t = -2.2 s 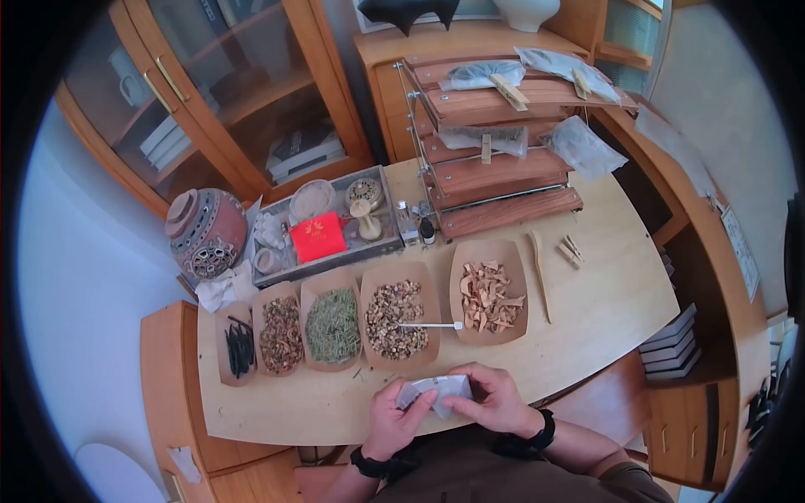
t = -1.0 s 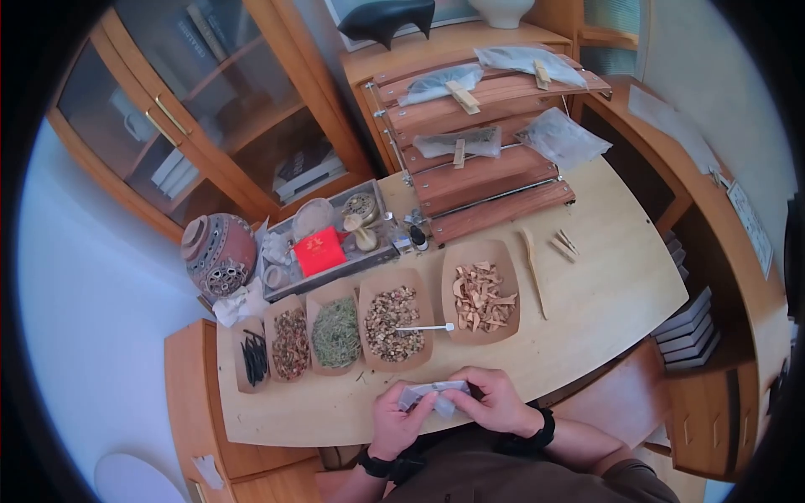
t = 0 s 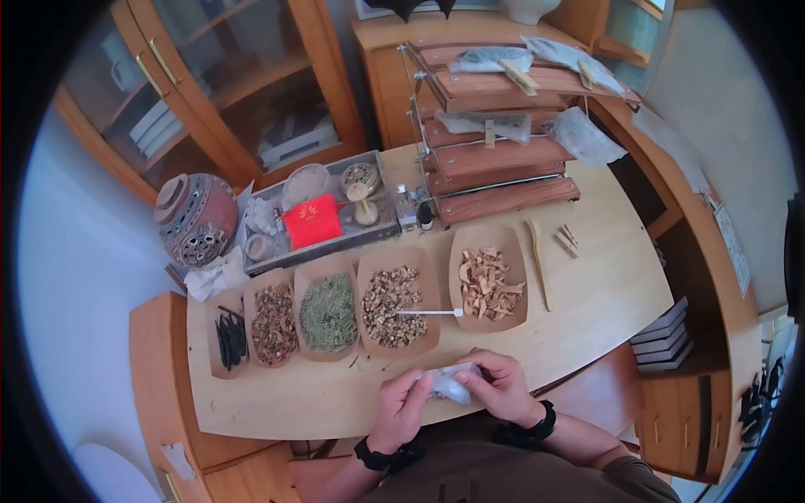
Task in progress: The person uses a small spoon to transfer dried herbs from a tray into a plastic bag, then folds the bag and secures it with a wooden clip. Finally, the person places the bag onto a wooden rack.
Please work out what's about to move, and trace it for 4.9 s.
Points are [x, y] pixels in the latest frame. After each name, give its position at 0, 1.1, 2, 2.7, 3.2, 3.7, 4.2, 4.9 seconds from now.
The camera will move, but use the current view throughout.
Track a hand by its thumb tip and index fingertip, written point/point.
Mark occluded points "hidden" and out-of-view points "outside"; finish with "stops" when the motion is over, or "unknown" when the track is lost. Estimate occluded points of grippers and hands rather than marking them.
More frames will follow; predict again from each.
translucent bag of dried herbs: [450, 381] [487, 376] [516, 354] [458, 398] [459, 395] [459, 393] [462, 390] [453, 386]
small wooden clip: [570, 235] [570, 235] [570, 235] [570, 235] [567, 237] [569, 236] [572, 239] [587, 235]
left hand: [426, 378]/[431, 393] [457, 401]/[451, 405] [455, 399]/[451, 393] [451, 401]/[446, 394] [450, 395]/[434, 394] [453, 394]/[436, 391] [455, 393]/[435, 388] [442, 394]/[432, 383]
right hand: [453, 385]/[450, 366] [497, 377]/[500, 352] [529, 358]/[530, 336] [490, 383]/[483, 355] [553, 270]/[554, 250] [565, 258]/[570, 240] [568, 249]/[575, 238] [586, 244]/[586, 237]

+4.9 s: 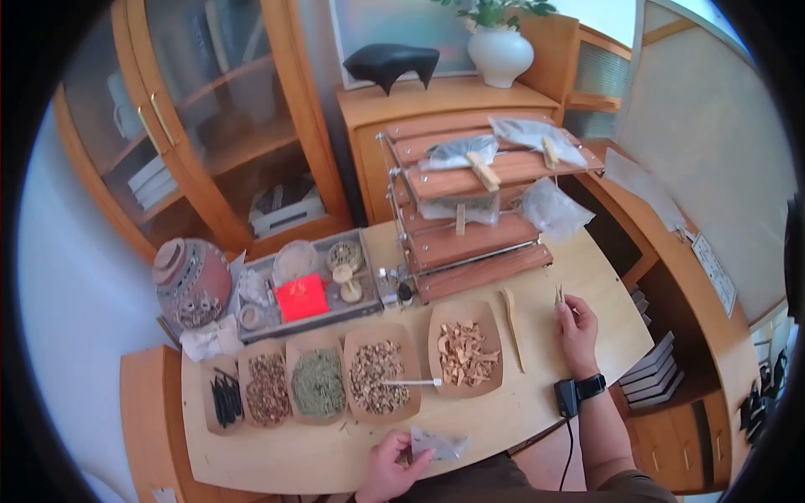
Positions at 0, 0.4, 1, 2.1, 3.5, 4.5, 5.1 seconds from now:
translucent bag of dried herbs: [436, 445] [432, 444] [424, 438] [418, 445] [432, 432] [488, 133] [466, 125]
small wooden clip: [560, 297] [536, 307] [549, 303] [534, 319] stops
small wooden clip: [534, 312] [532, 314] [563, 304] [552, 329] stops
right hand: [559, 306]/[559, 300] [541, 320]/[546, 306] [551, 311]/[554, 299] [445, 450]/[444, 425] [473, 408]/[468, 395] [511, 148]/[515, 151] [491, 138]/[496, 140]

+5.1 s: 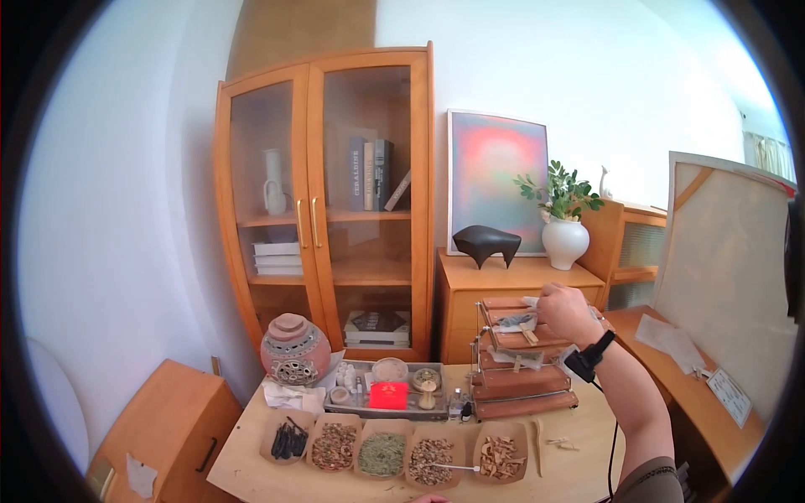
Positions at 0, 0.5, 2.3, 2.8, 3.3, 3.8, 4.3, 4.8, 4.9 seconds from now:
translucent bag of dried herbs: [531, 304] [536, 308] hidden [533, 313] [532, 319] [514, 452] [444, 472] [451, 481] [447, 489]
clipped bag of dark herbs: [516, 323] [516, 323] hidden [506, 323] [502, 323] stops

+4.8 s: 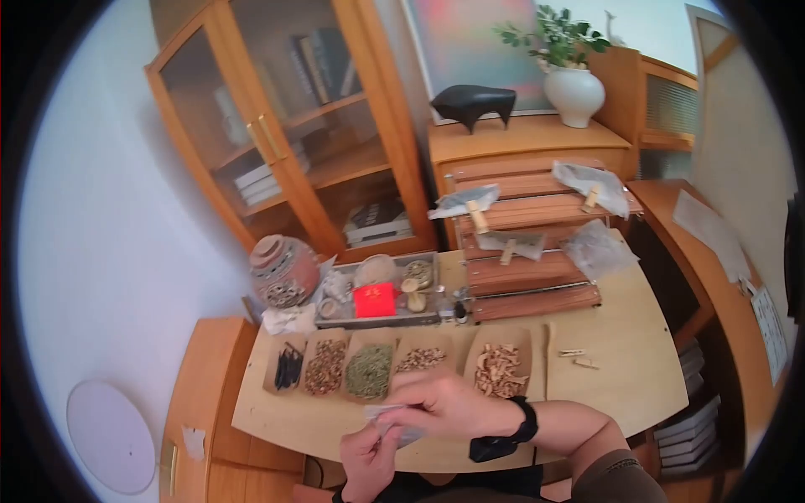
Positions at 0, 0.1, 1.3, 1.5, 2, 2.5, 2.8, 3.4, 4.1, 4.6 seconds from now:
translucent bag of dried herbs: [395, 425] [393, 433] [425, 441] [423, 443] [420, 451] [416, 454] [410, 462] [412, 445] [393, 438] [386, 436]
left hand: [395, 425]/[399, 428] [388, 435]/[393, 442] [403, 437]/[404, 430] [406, 438]/[407, 434] [400, 445]/[406, 437] [395, 444]/[392, 440] [383, 452]/[382, 456] [397, 445]/[395, 443] [382, 445]/[382, 438] [376, 448]/[382, 446]
right hand: [387, 420]/[387, 415] [388, 424]/[390, 420] [381, 422]/[376, 420] [384, 432]/[380, 429] [382, 443]/[378, 433] [381, 444]/[379, 435] [382, 452]/[380, 442] [385, 431]/[386, 421] [371, 447]/[381, 435] [379, 439]/[377, 431]

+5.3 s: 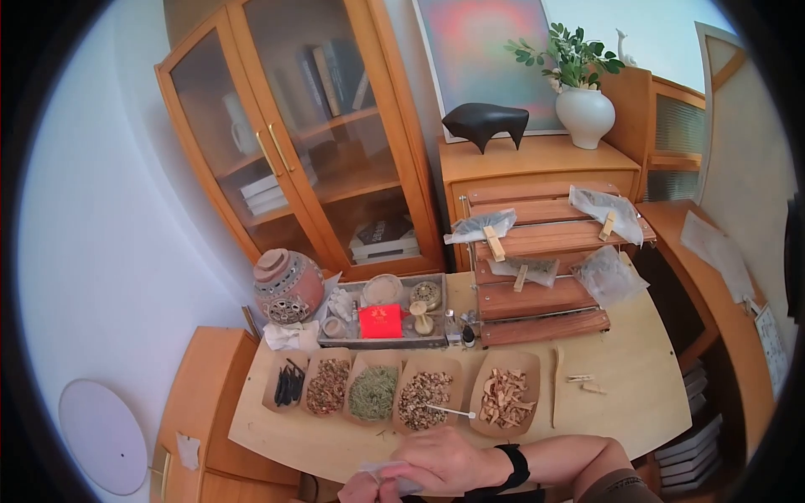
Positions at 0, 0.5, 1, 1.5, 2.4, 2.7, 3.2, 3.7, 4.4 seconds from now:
translucent bag of dried herbs: [392, 478] [433, 480] [590, 427] [530, 389] [524, 391] [523, 391] [530, 394] stops
left hand: [389, 477]/[395, 469] [407, 476]/[405, 479] [419, 463]/[421, 464] [419, 467]/[419, 468] [419, 465]/[422, 461] [420, 465]/[423, 461] [425, 464]/[425, 462] outside [519, 476]/[493, 478]
right hand: [389, 475]/[390, 469] [428, 474]/[425, 468] [594, 433]/[592, 428] [521, 418]/[514, 401] [503, 444]/[515, 409] [511, 447]/[522, 408] [618, 421]/[619, 419] [605, 425]/[607, 425] [606, 421]/[607, 421]

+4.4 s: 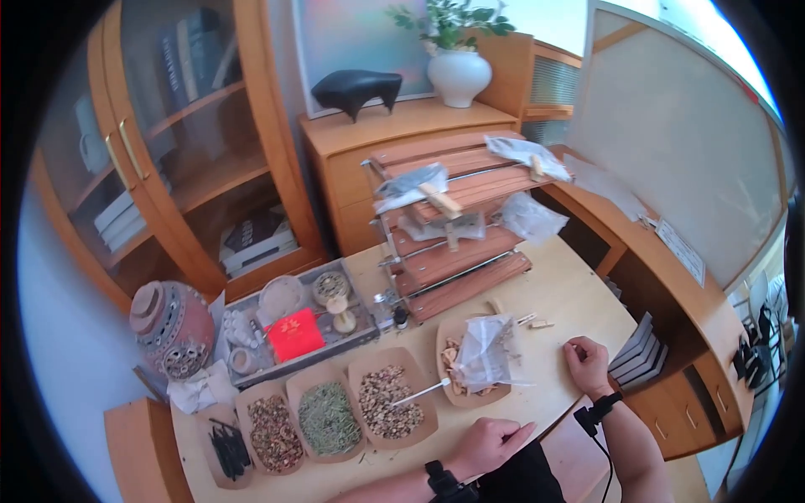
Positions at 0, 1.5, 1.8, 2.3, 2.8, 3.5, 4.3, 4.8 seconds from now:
translucent bag of dried herbs: [491, 352] [491, 352] [491, 352] [491, 352] [476, 351] [532, 325] [551, 407] [551, 409]
small wooden clip: [525, 318] [526, 321] [535, 317] [549, 362] [506, 377] [587, 354] [561, 426] [595, 401]
left hand: [532, 427]/[507, 442] [535, 427]/[514, 441] [534, 426]/[519, 439] [535, 425]/[514, 441] [536, 426]/[519, 441] [534, 420]/[525, 421] [534, 441]/[546, 424] [525, 419]/[533, 407]
right hand: [567, 347]/[568, 347] [536, 328]/[534, 315] [525, 327]/[526, 320] [537, 381]/[530, 358] [496, 393]/[491, 376] [560, 355]/[561, 350] [539, 435]/[537, 428] [587, 400]/[577, 392]

